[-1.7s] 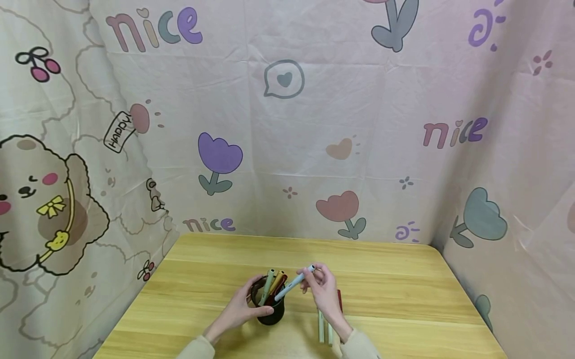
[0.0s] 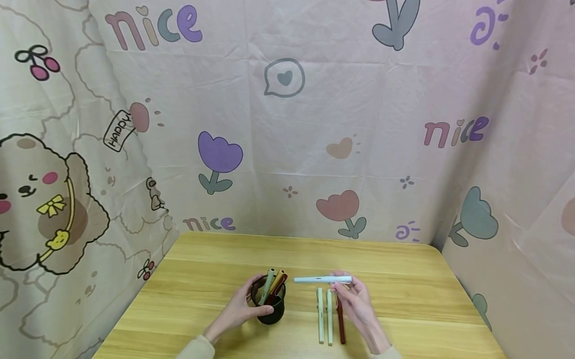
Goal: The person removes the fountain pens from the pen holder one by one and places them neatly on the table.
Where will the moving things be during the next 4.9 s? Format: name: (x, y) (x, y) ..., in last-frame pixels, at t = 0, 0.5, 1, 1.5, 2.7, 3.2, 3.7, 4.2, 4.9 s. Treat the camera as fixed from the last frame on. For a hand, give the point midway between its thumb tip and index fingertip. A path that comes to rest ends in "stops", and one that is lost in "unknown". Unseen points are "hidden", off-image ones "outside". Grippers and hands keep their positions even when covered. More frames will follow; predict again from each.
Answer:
light blue fountain pen: (323, 279) (338, 289) (351, 295) (356, 298) (354, 314) (353, 314) stops
right hand: (331, 283) (345, 284) (355, 287) (358, 291) (348, 302) (345, 302) stops

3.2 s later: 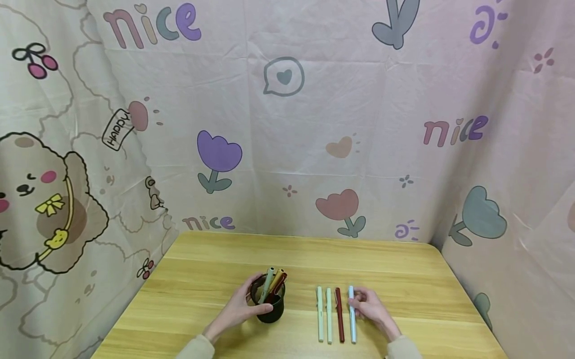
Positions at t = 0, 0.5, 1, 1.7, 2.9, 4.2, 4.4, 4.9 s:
right hand: (344, 301) (344, 302) (343, 302) (342, 301) (337, 289) (276, 281) (277, 280) (288, 272)

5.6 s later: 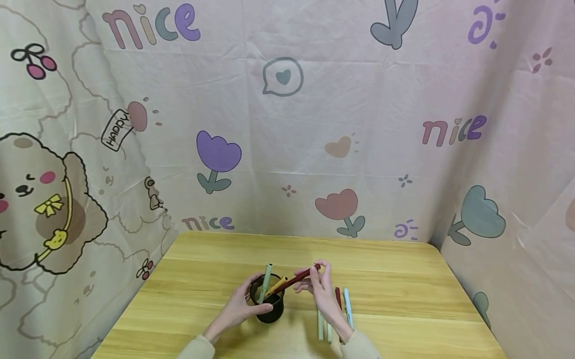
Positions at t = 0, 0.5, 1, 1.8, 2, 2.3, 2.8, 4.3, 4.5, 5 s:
dark red fountain pen: (298, 277) (307, 276) (321, 278) (342, 286) (347, 287) (355, 290) (360, 297) (361, 315) stops
right hand: (307, 269) (311, 272) (324, 273) (339, 278) (345, 279) (350, 280) (356, 285) (354, 306) stops

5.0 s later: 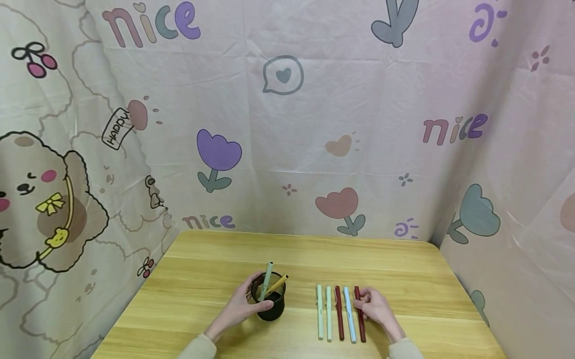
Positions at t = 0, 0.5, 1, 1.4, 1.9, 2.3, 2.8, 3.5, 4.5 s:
yellow fountain pen: (276, 285) (276, 285) (276, 285) (276, 285) (276, 285) (277, 286) (281, 285) (288, 282) (297, 278)
right hand: (353, 304) (352, 305) (352, 303) (321, 285) (278, 282) (274, 285) (278, 283) (289, 274) (306, 269)

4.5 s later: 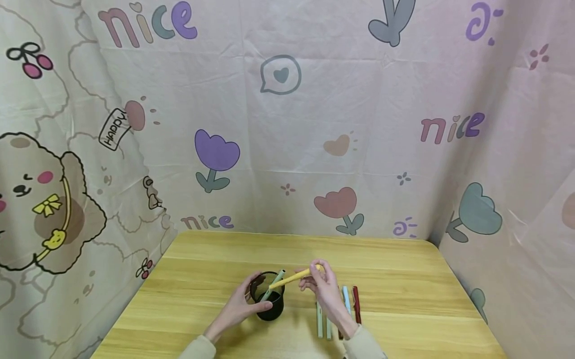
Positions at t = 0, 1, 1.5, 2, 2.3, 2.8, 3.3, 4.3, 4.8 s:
yellow fountain pen: (296, 277) (328, 271) (353, 282) (366, 290) (373, 294) (374, 300) (373, 306) (370, 311) (370, 312)
right hand: (305, 268) (335, 273) (355, 274) unknown

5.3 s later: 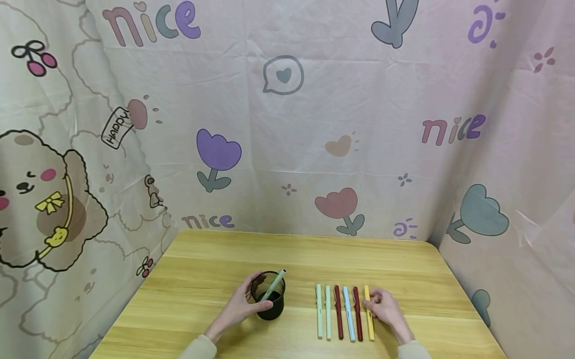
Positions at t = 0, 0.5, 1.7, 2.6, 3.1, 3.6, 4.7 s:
pale green fountain pen: (274, 284) (274, 284) (274, 284) (276, 288) (278, 286) (279, 281) (306, 276)
right hand: (361, 305) (361, 304) (291, 279) (274, 286) (277, 282) (284, 278) (313, 274)

